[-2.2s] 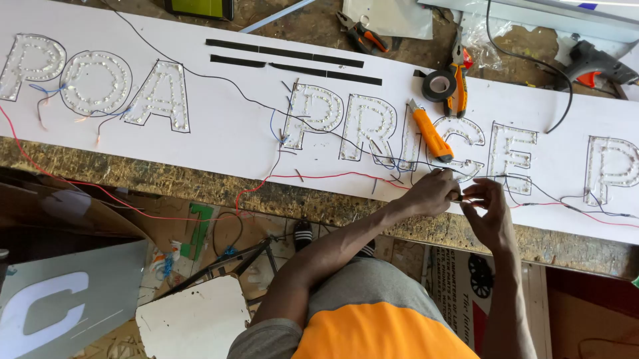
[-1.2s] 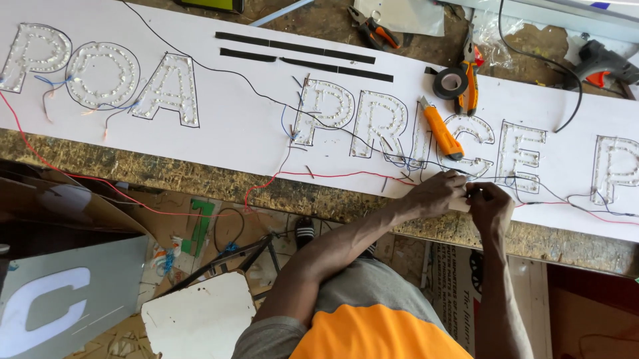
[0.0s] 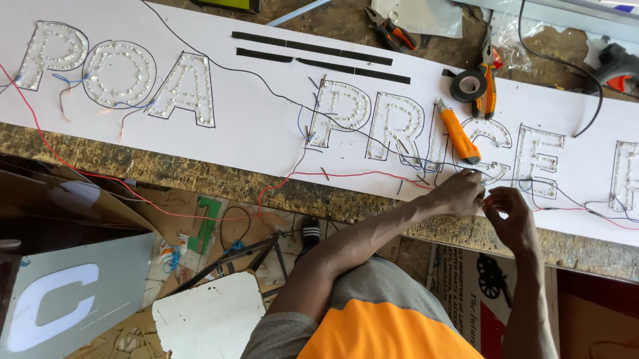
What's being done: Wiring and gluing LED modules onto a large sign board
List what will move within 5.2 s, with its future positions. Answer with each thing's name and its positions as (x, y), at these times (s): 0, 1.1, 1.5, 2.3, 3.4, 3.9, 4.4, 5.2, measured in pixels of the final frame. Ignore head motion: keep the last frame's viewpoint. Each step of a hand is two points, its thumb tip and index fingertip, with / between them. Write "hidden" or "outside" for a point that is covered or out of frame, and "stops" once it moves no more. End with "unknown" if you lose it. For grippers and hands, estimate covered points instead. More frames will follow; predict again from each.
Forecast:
left hand: (482, 205)/(476, 204) (474, 195)/(496, 186) (468, 194)/(485, 191) (478, 199)/(473, 201) (470, 198)/(485, 194) (467, 199)/(484, 192) (469, 200)/(479, 192) (479, 196)/(475, 202)
right hand: (482, 207)/(489, 193) (486, 189)/(486, 191) (492, 188)/(490, 184) (480, 199)/(494, 191) (485, 197)/(482, 193) (484, 192)/(481, 191) (487, 190)/(484, 190) (475, 198)/(490, 188)

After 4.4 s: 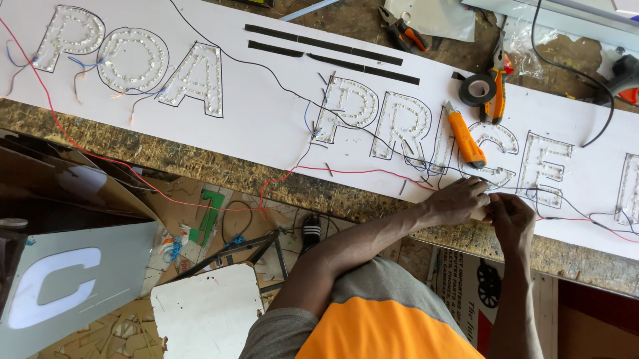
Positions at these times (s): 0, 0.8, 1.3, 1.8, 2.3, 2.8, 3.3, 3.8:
left hand: (473, 205)/(484, 198) (483, 201)/(479, 208) (469, 204)/(486, 206) (467, 199)/(490, 199) (466, 198)/(481, 195) (469, 201)/(471, 197) (481, 205)/(475, 200) (490, 180)/(485, 185)
right hand: (491, 195)/(489, 196) (479, 203)/(494, 194) (489, 196)/(490, 194) (488, 196)/(486, 190) (489, 196)/(488, 191) (483, 203)/(478, 208) (487, 198)/(478, 200) (489, 191)/(485, 187)

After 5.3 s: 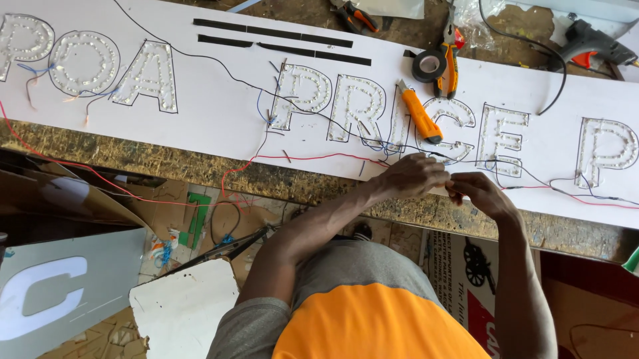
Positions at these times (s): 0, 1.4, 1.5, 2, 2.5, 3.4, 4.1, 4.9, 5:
black tape strip: (287, 49) (287, 49) (287, 49) (287, 49) (287, 49) (287, 49) (287, 49) (272, 42) (272, 40)
left hand: (435, 186)/(444, 182) (439, 179)/(436, 178) (442, 180)/(436, 178) (435, 181)/(432, 179) (434, 182)/(430, 178) (408, 165)/(416, 164) (246, 39)/(250, 33) (253, 32)/(254, 24) (256, 26)/(254, 20)
right hand: (450, 183)/(441, 190) (443, 179)/(445, 171) (446, 181)/(447, 170) (445, 183)/(441, 178) (439, 181)/(441, 180) (435, 173)/(430, 162) (258, 57)/(258, 42) (259, 32)/(260, 33) (263, 28)/(262, 32)

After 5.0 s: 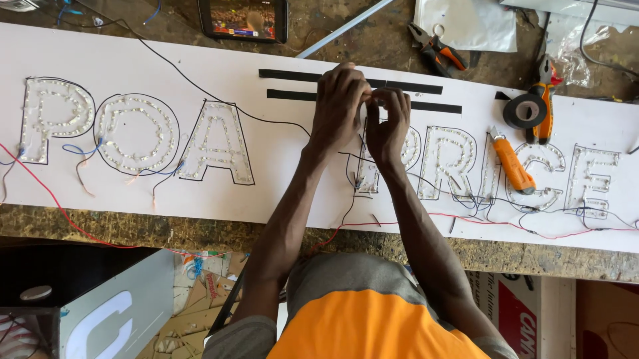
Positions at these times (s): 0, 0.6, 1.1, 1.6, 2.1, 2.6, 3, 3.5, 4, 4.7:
black tape strip: (367, 98) (370, 96) (345, 148) (345, 154) (351, 160) (348, 173) (362, 169) (458, 185) (502, 210) (467, 208)
left hand: (363, 95)/(366, 94) (366, 86)/(366, 92) (339, 144)/(345, 138) (342, 153)/(346, 144) (354, 160)/(350, 157) (350, 174)/(344, 171) (339, 162)/(338, 161) (402, 183)/(401, 179) (468, 213)/(475, 205) (454, 189)/(462, 182)
right hand: (371, 97)/(371, 102) (369, 101)/(368, 97) (350, 153)/(346, 153) (348, 156)/(349, 159) (354, 167)/(352, 166) (350, 181)/(349, 183) (372, 181)/(371, 185) (474, 193)/(467, 192) (529, 224)/(519, 219) (495, 219)/(484, 217)

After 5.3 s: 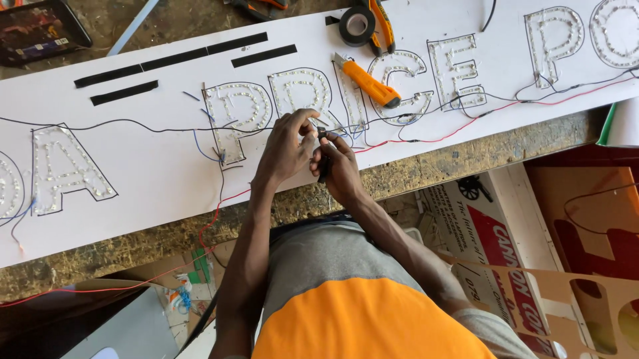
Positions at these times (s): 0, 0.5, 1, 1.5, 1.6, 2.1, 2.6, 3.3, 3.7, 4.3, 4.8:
black tape strip: (323, 145) (323, 142) (329, 140) (321, 130) (321, 127) (319, 123) (305, 112) (315, 125) (324, 133) (330, 117) (330, 108)
long thin black wire: (262, 130) (260, 130) (271, 132) (262, 134) (264, 135) (266, 134) (266, 133) (266, 136) (265, 127) (265, 123) (273, 120)
left hand: (313, 134)/(319, 117) (311, 132)/(320, 127) (321, 136)/(323, 141) (316, 132)/(314, 139) (317, 133)/(315, 139) (316, 133)/(322, 130) (318, 137)/(321, 137) (319, 135)/(325, 139) (317, 127)/(328, 133) (318, 121)/(323, 129) (323, 131)/(325, 133)
right hand: (323, 141)/(318, 136) (320, 142)/(318, 135) (328, 128)/(323, 138) (327, 120)/(320, 130) (334, 115)/(324, 123) (318, 109)/(318, 119) (326, 121)/(325, 111) (325, 131)/(321, 135) (325, 125)/(322, 117) (327, 110)/(321, 111) (325, 102)/(325, 112)

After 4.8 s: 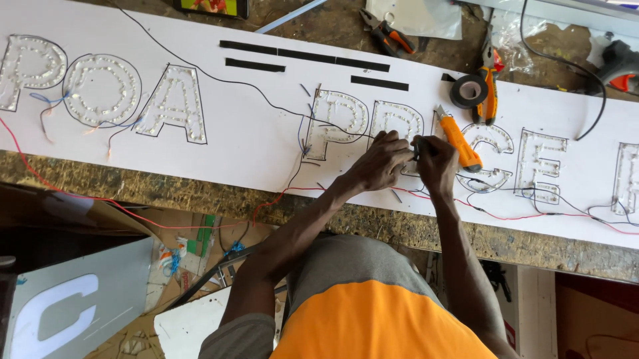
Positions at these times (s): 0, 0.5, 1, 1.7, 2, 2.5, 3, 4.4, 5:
black tape strip: (417, 146) (415, 142) (411, 145) (416, 150) (410, 150) (413, 173) (399, 170) (412, 146) (414, 152)
long thin black wire: (363, 136) (363, 139) (363, 138) (367, 141) (365, 145) (354, 149) (346, 147) (356, 135) (355, 139)
left hand: (400, 163)/(403, 166) (406, 164)/(411, 162) (400, 165)/(405, 166) (402, 165)/(408, 167) (397, 174)/(402, 174) (406, 174)/(397, 178) (407, 161)/(395, 168) (392, 158)/(396, 162) (398, 164)/(404, 163)
right hand: (416, 139)/(411, 148) (415, 137)/(416, 151) (412, 144)/(408, 148) (423, 144)/(417, 145) (440, 123)/(424, 127) (408, 174)/(411, 156) (394, 174)/(400, 162) (410, 135)/(412, 136) (417, 136)/(410, 145)

